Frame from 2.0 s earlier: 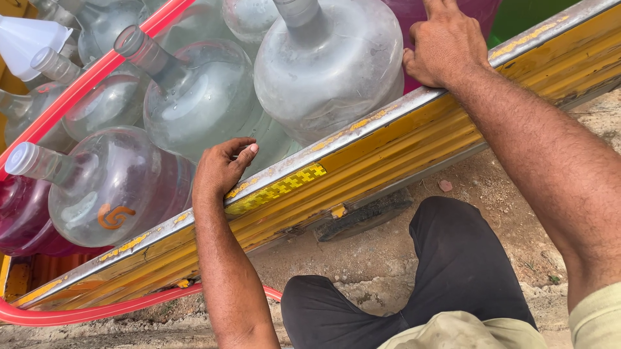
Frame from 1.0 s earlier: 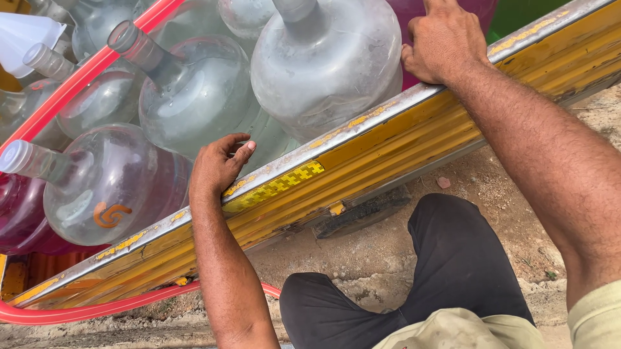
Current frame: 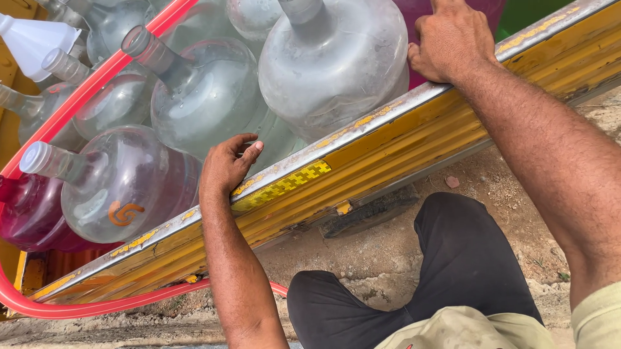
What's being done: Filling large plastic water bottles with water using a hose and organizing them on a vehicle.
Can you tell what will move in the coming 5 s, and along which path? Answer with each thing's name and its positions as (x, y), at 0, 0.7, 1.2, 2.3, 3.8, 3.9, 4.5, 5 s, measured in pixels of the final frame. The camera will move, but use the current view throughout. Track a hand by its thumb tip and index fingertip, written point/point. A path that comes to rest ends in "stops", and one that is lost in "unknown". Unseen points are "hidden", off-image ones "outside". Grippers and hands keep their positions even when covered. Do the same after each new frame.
left hand: (263, 144)/(253, 137) (262, 145)/(253, 137) (261, 146)/(252, 138) (260, 147)/(251, 140) (259, 145)/(252, 148) (259, 146)/(253, 152) (261, 148)/(249, 164) (261, 149)/(250, 150)
right hand: (410, 49)/(428, 38) (412, 47)/(427, 33) (411, 45)/(427, 31) (406, 46)/(423, 33) (405, 43)/(421, 30) (405, 43)/(421, 30) (408, 42)/(422, 29) (403, 36)/(411, 24)

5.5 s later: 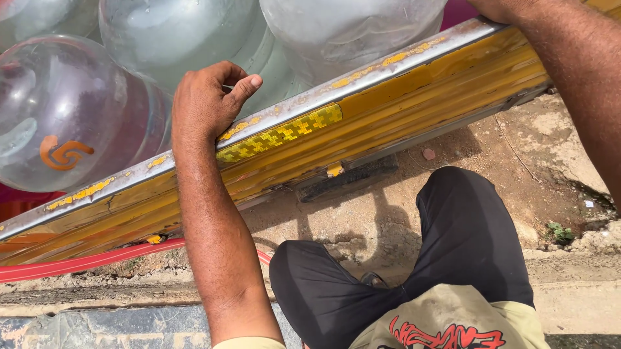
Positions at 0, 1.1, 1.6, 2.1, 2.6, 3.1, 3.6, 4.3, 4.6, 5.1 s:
red striped hose: (87, 262) (87, 262) (87, 262) (87, 262) (87, 262) (87, 262) (87, 262) (87, 262) (87, 262) outside
right hand: outside/(487, 8) (434, 9)/outside (435, 8)/outside (425, 9)/outside (418, 11)/outside (421, 13)/outside outside outside outside outside

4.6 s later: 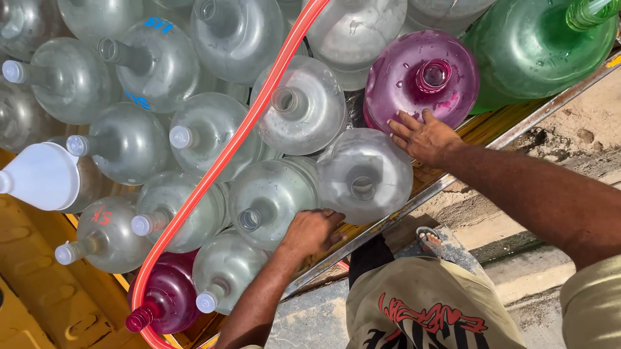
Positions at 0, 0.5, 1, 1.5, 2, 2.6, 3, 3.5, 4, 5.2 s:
red striped hose: (206, 182) (233, 166) (255, 126) (245, 121) (242, 78) (226, 174) (233, 161) (226, 158) (232, 164) (233, 159)
left hand: (344, 237)/(338, 215) (321, 28)/outside outside outside outside (354, 5)/outside (270, 102)/(268, 114) (274, 106)/(247, 94) (274, 110)/(250, 95) (284, 93)/(274, 57)
right hand: (425, 152)/(394, 138) (451, 136)/(385, 126) (455, 143)/(383, 130) (450, 144)/(381, 132) (450, 145)/(381, 133) (449, 143)/(379, 133) (431, 135)/(376, 129) (423, 140)/(376, 128) (424, 134)/(374, 130) (428, 132)/(377, 129)

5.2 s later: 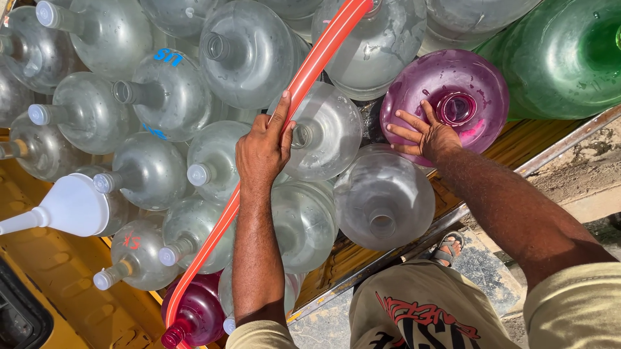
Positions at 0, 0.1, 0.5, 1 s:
red striped hose: (247, 180) (234, 176) (179, 194) (201, 203)
left hand: (295, 125)/(284, 94) (278, 131)/(264, 99) (172, 201)/(171, 176) (198, 206)/(201, 183)
right hand: (446, 155)/(393, 149) (445, 155)/(393, 148) (438, 150)/(393, 145) (444, 142)/(395, 145)

